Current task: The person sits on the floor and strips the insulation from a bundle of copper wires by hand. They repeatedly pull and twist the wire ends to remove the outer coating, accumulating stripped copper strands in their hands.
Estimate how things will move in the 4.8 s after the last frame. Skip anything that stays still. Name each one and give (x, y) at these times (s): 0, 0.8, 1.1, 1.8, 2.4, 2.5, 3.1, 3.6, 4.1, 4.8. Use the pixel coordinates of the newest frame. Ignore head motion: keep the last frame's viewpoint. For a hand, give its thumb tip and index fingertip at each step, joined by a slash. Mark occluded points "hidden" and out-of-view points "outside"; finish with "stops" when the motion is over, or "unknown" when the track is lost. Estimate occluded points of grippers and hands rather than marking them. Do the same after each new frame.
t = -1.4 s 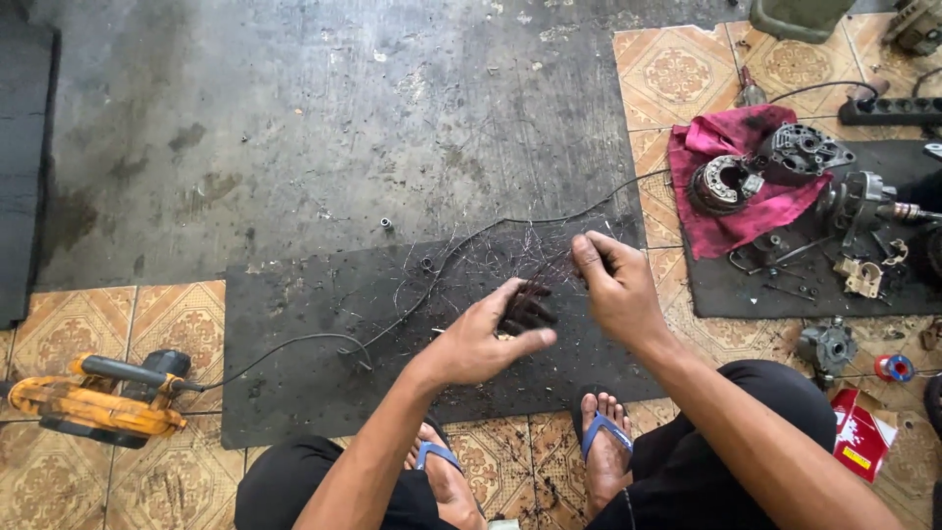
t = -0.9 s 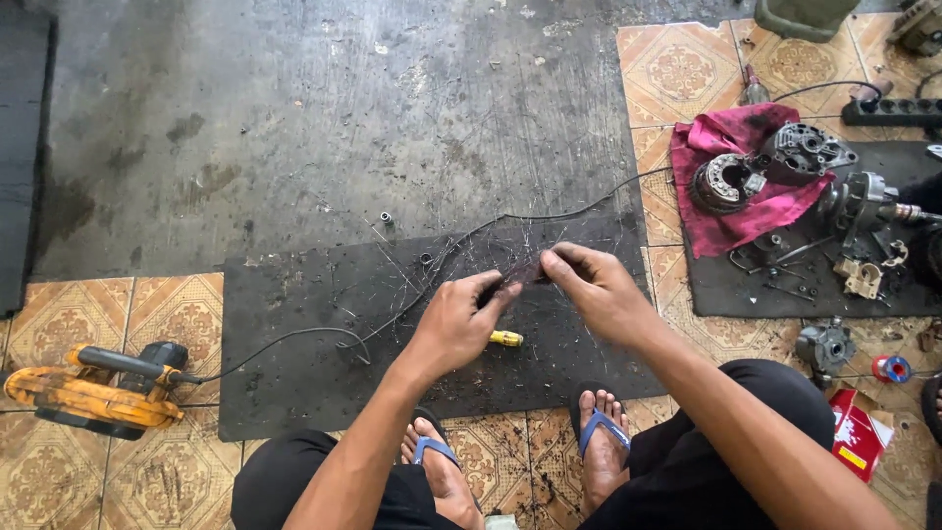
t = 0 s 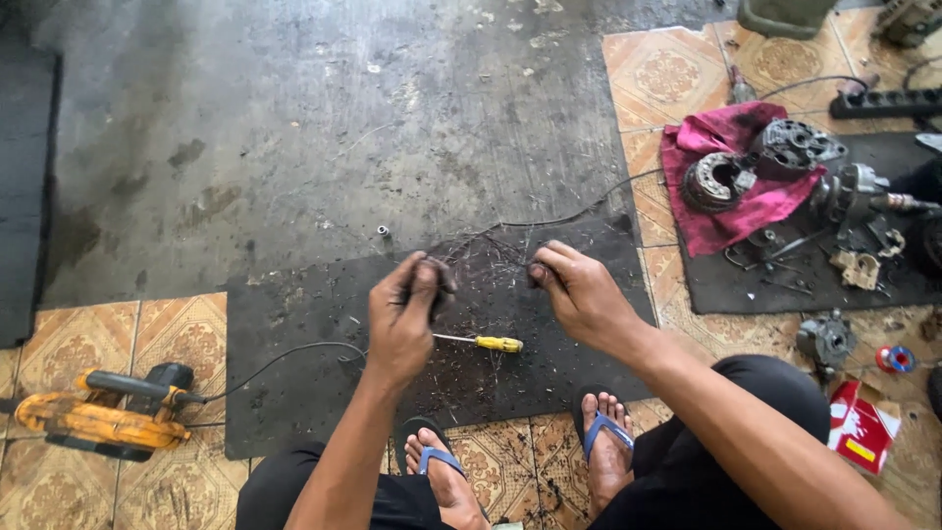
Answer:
bundle of dark copper wires: (474, 265) (405, 250) (401, 254) (362, 258) (478, 330) (484, 333) (507, 276) (516, 255) (529, 231) (445, 244)
left hand: (429, 262)/(457, 288) (467, 278)/(427, 231) (434, 251)/(435, 251) (309, 248)/(387, 267) (487, 331)/(474, 346) (498, 357)/(484, 368) (434, 289)/(427, 250) (549, 378)/(457, 231) (515, 281)/(501, 270) (392, 247)/(434, 217)
right hand: (535, 263)/(536, 288) (467, 253)/(463, 268) (434, 292)/(441, 280) (439, 330)/(442, 287) (464, 321)/(456, 303) (474, 319)/(473, 307) (540, 246)/(564, 306) (538, 215)/(531, 276) (553, 193)/(541, 251) (472, 215)/(479, 281)

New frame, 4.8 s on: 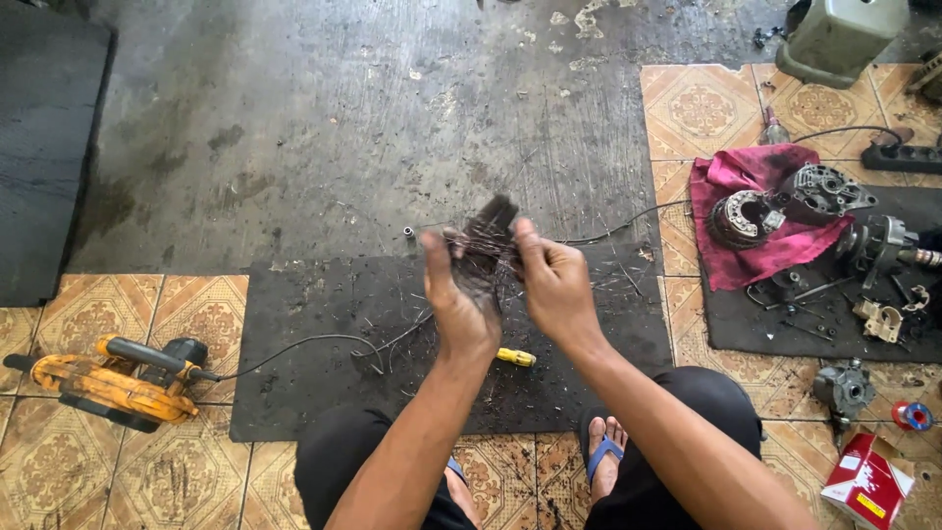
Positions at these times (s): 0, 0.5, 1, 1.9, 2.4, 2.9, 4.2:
bundle of dark copper wires: (487, 247) (468, 250) (453, 246) (530, 292) (513, 328) (515, 307) (588, 230)
left hand: (437, 244)/(478, 221) (427, 196)/(436, 214) (350, 222)/(446, 239) (390, 201)/(391, 168) (521, 361)/(486, 318) (526, 310)/(483, 260) (534, 314)/(604, 348)
right hand: (516, 222)/(516, 287) (480, 239)/(489, 237) (473, 302)/(477, 278) (546, 314)/(553, 326) (527, 346)/(521, 333) (505, 331)/(513, 320) (564, 250)/(550, 275)

